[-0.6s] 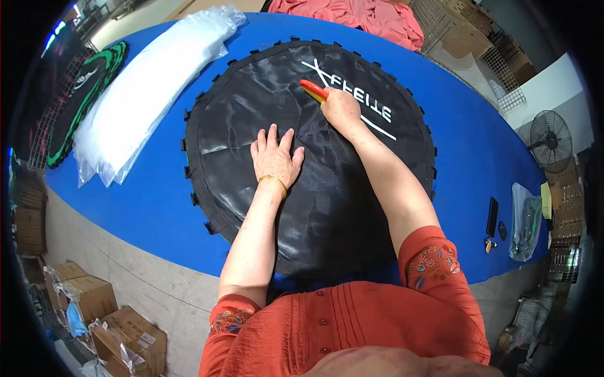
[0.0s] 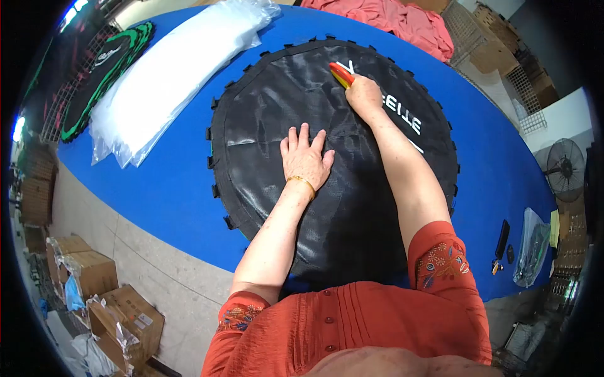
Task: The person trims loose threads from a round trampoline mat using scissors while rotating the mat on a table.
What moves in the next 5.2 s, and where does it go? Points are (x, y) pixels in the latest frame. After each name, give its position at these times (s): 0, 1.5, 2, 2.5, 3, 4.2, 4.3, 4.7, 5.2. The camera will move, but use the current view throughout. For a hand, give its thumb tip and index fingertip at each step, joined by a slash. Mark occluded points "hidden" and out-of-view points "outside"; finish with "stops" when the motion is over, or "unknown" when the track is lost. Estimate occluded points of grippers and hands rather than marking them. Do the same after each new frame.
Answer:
red and yellow hand brush: (343, 75) (246, 144) (290, 131) (364, 140) (360, 138) (357, 101) (353, 109) (322, 137) (377, 130)
left hand: (330, 152)/(321, 131) (333, 155)/(324, 134) (327, 150)/(318, 129) (335, 157)/(320, 130) (335, 157)/(322, 129) (335, 157)/(321, 130) (335, 157)/(321, 129) (331, 159)/(306, 120) (337, 161)/(304, 121)
right hand: (349, 85)/(346, 79) (269, 144)/(264, 142) (300, 143)/(297, 135) (369, 150)/(374, 147) (373, 148)/(373, 143) (369, 116)/(368, 112) (365, 122)/(363, 119) (337, 150)/(338, 144) (386, 143)/(386, 140)

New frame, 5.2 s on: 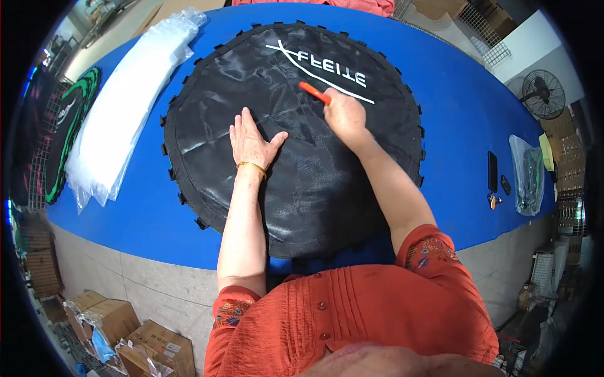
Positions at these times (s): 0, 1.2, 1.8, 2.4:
red and yellow hand brush: (316, 93) (322, 64) (374, 62) (402, 113)
right hand: (329, 103)/(328, 100) (337, 76)/(334, 72) (386, 73)/(382, 71) (416, 122)/(411, 119)

